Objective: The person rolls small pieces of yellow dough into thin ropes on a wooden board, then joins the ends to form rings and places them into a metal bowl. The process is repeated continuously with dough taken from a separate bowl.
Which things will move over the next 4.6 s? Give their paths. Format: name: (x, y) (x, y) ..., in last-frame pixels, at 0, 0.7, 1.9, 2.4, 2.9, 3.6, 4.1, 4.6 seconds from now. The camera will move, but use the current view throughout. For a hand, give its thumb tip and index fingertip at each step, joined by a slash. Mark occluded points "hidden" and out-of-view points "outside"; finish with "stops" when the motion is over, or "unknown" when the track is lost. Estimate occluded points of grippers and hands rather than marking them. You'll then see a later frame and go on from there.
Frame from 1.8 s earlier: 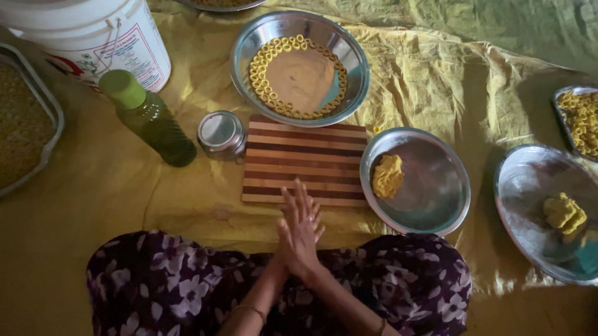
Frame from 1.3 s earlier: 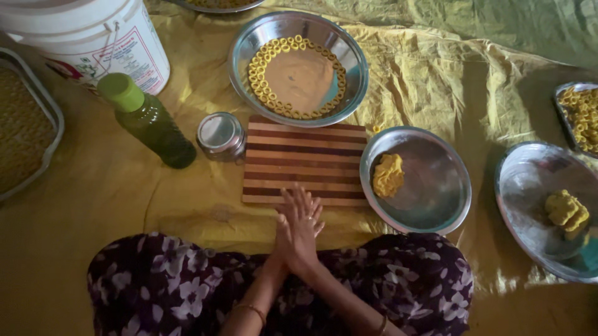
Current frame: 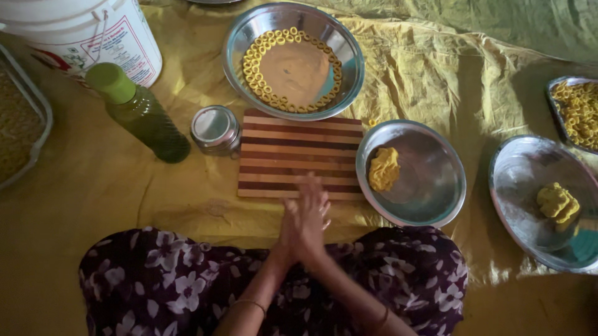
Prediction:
left hand: (296, 205)/(316, 191) (280, 199)/(314, 187) (292, 203)/(313, 192) (290, 203)/(314, 191) (293, 210)/(316, 193) (286, 201)/(313, 192) (302, 198)/(319, 188) (297, 197)/(313, 185)
right hand: (296, 199)/(312, 175) (300, 188)/(310, 166) (295, 202)/(311, 180) (292, 210)/(299, 187) (292, 210)/(311, 188) (289, 191)/(308, 169) (293, 190)/(313, 171) (295, 191)/(308, 171)

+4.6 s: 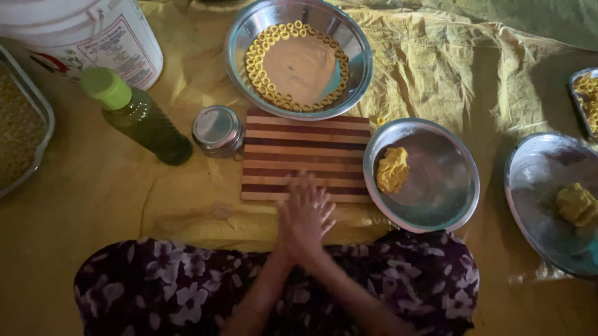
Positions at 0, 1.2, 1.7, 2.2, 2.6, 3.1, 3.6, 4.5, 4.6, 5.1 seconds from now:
small yellow dough piece: hidden hidden hidden hidden (301, 218) (283, 211) (314, 202) (310, 205) stops
left hand: (298, 203)/(315, 189) (282, 203)/(317, 195) (280, 206)/(317, 197) (297, 208)/(316, 192) (267, 192)/(314, 178) (243, 193)/(281, 166) (302, 197)/(313, 197) (304, 205)/(305, 199) (304, 206)/(305, 199) (313, 209)/(312, 206)
right hand: (296, 195)/(310, 175) (304, 190)/(322, 168) (301, 193)/(315, 171) (294, 199)/(313, 178) (331, 181)/(341, 163) (289, 221)/(296, 205) (322, 201)/(325, 198) (318, 215)/(320, 215) stops

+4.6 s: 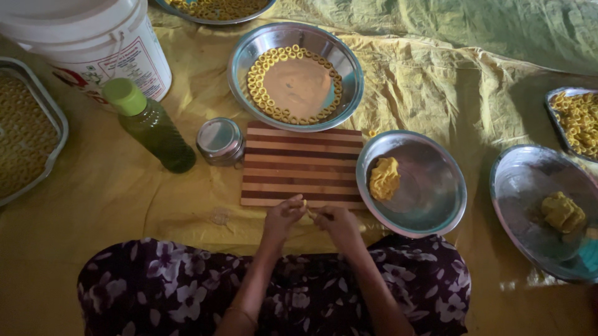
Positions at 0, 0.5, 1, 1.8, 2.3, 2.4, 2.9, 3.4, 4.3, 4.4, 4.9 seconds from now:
left hand: (303, 209)/(304, 203) (311, 211)/(311, 209) (317, 211)/(311, 203) (315, 210)/(307, 206) (316, 213)/(308, 208) (313, 216)/(307, 214) (316, 217)/(322, 203) (312, 210)/(315, 195) (297, 206)/(309, 198) (299, 203)/(309, 197) (304, 202)/(309, 201)
right hand: (316, 216)/(316, 216) (315, 216)/(316, 218) (318, 214)/(320, 219) (318, 217)/(323, 211) (321, 216)/(326, 211) (328, 211)/(330, 208) (387, 185)/(386, 180) (326, 205)/(320, 199) (313, 213)/(313, 204) (315, 210)/(314, 202) (319, 205)/(317, 198)

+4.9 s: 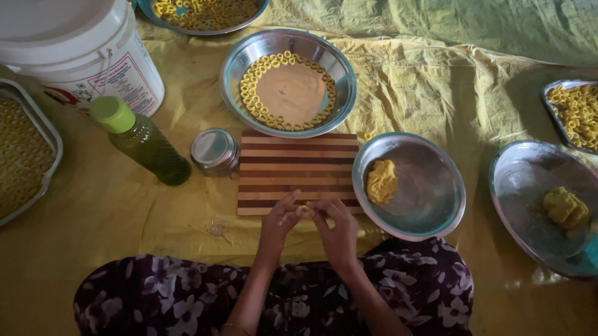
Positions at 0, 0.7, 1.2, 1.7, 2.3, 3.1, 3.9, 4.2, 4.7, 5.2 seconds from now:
small yellow dough piece: (305, 212) (305, 212) (305, 214) (306, 208) (297, 190) hidden hidden hidden hidden hidden
left hand: (299, 209)/(305, 208) (299, 208)/(303, 207) (298, 211)/(302, 206) (300, 210)/(301, 210) (294, 188)/(292, 181) (287, 116)/(292, 116) stops
right hand: (314, 212)/(311, 205) (310, 213)/(308, 206) (315, 212)/(310, 206) (321, 206)/(315, 198) (316, 199)/(317, 192) (309, 197)/(308, 192) (310, 192)/(309, 190) stops

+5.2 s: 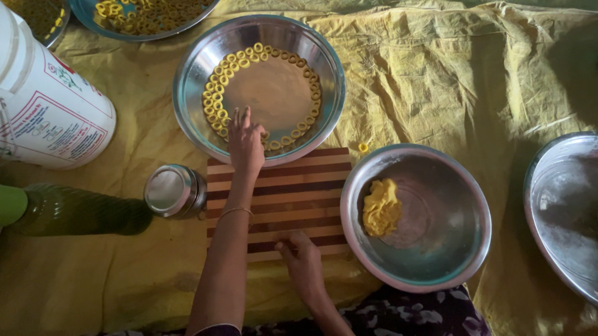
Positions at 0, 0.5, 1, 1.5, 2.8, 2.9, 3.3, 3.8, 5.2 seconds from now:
left hand: (257, 136)/(261, 138) (252, 133)/(258, 131) (232, 233)/(237, 225) (202, 266)/(209, 257) (202, 271)/(215, 265) (201, 271)/(215, 264) (201, 271)/(214, 265) (202, 271)/(214, 266) (207, 268)/(220, 263)
right hand: (279, 243)/(278, 238) (279, 243)/(277, 239) (276, 246)/(275, 241) (307, 255)/(310, 245) (391, 223)/(395, 219) (392, 223)/(397, 218) (389, 227)/(391, 223) (386, 230)/(388, 226) (394, 229)/(405, 208)

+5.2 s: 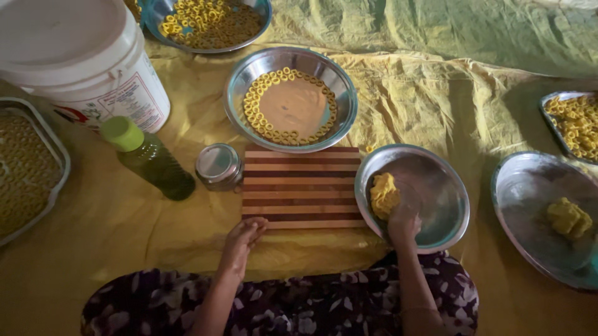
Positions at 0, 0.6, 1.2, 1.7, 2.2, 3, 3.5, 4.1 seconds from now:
small yellow dough piece: hidden hidden (333, 218) (306, 233) (288, 226) hidden hidden hidden
left hand: (254, 222)/(262, 221) (271, 221)/(278, 213) (288, 221)/(298, 214) (306, 229)/(307, 222) (282, 224)/(288, 217) (289, 225)/(301, 214) (284, 234)/(302, 218) (290, 237)/(310, 220)
right hand: (399, 205)/(407, 190) (395, 213)/(394, 207) (348, 226)/(343, 225) (306, 232)/(310, 229) (393, 204)/(398, 187) (388, 196)/(397, 181) (275, 232)/(287, 202) (293, 219)/(306, 192)

